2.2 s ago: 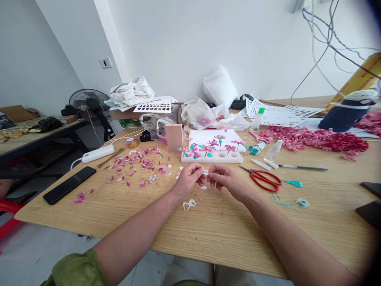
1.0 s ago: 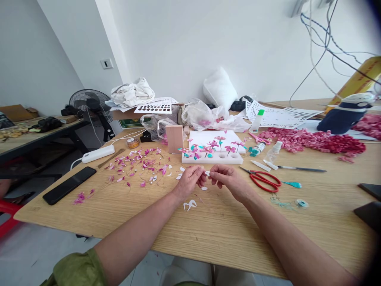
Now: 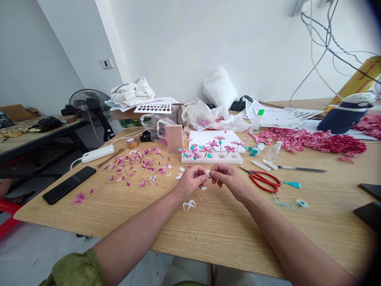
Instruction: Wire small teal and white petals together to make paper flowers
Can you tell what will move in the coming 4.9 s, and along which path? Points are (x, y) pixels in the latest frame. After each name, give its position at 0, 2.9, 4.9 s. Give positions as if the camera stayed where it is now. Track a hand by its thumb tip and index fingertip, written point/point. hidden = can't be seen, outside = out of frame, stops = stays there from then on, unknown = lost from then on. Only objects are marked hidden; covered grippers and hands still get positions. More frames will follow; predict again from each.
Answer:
small white paper petal piece: (208, 173) (216, 201) (216, 201)
black smartphone: (70, 185) (61, 187) (51, 186)
left hand: (210, 176)/(208, 177) (83, 182)/(84, 171) (65, 196)/(60, 177)

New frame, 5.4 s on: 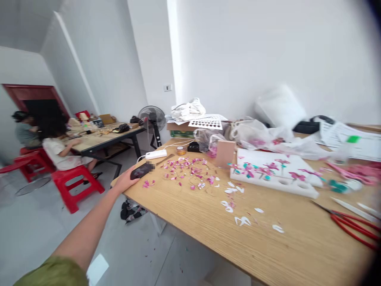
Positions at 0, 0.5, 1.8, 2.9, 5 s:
black smartphone: (142, 171) (150, 176) stops
left hand: (139, 178)/(137, 166) (170, 164)/(171, 160) (335, 254)/(350, 260) outside outside

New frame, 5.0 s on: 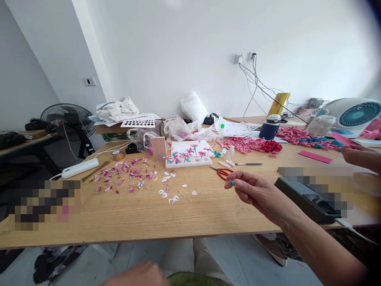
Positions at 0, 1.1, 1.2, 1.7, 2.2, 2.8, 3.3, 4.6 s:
small spool of teal thread: (233, 183) (198, 187) (200, 190) (206, 197) hidden hidden hidden hidden
left hand: outside (195, 184)/(202, 191) (195, 184)/(202, 194) (204, 189)/(209, 201) (206, 204)/(199, 215) (197, 209)/(186, 215) (194, 202)/(184, 209) (177, 178)/(169, 187)
right hand: (233, 179)/(229, 180) (209, 208)/(212, 218) (212, 208)/(212, 212) (206, 200)/(199, 187) (216, 201)/(218, 202) (215, 199)/(216, 196) (211, 194)/(214, 193) (218, 187)/(220, 187)

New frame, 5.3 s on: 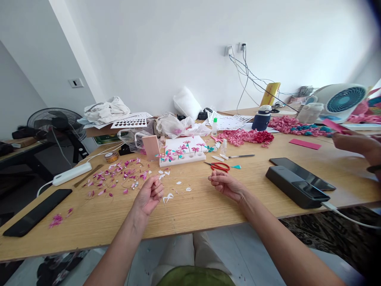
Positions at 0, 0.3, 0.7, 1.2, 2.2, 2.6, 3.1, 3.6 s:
left hand: (159, 176)/(152, 187) (157, 177)/(150, 187) (156, 177)/(148, 187) (152, 177)/(144, 184) (148, 184)/(141, 194) (149, 193)/(140, 204) (146, 190)/(139, 202) (144, 186)/(136, 196)
right hand: (213, 180)/(216, 177) (215, 177)/(218, 174) (216, 180)/(217, 176) (217, 181)/(219, 182) (218, 171)/(220, 170) (219, 174)/(221, 173) (227, 183)/(224, 185) (230, 191)/(226, 192)

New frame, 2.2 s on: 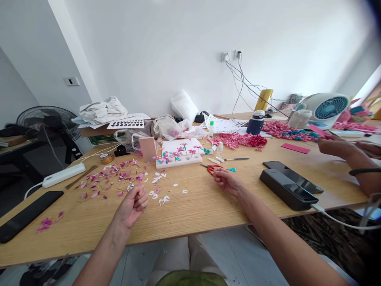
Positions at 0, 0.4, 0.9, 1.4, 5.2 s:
left hand: (144, 186)/(137, 196) (145, 195)/(136, 206) (143, 192)/(134, 204) (140, 188)/(132, 198) (178, 204)/(169, 214)
right hand: (214, 173)/(216, 172) (215, 177)/(217, 175) (223, 185)/(219, 187) (226, 193)/(222, 194) (226, 208)/(228, 213)

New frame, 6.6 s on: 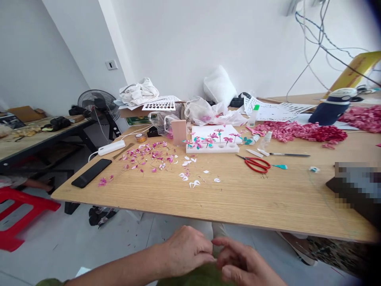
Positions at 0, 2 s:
left hand: (215, 267)/(206, 276) (124, 148)/(122, 147)

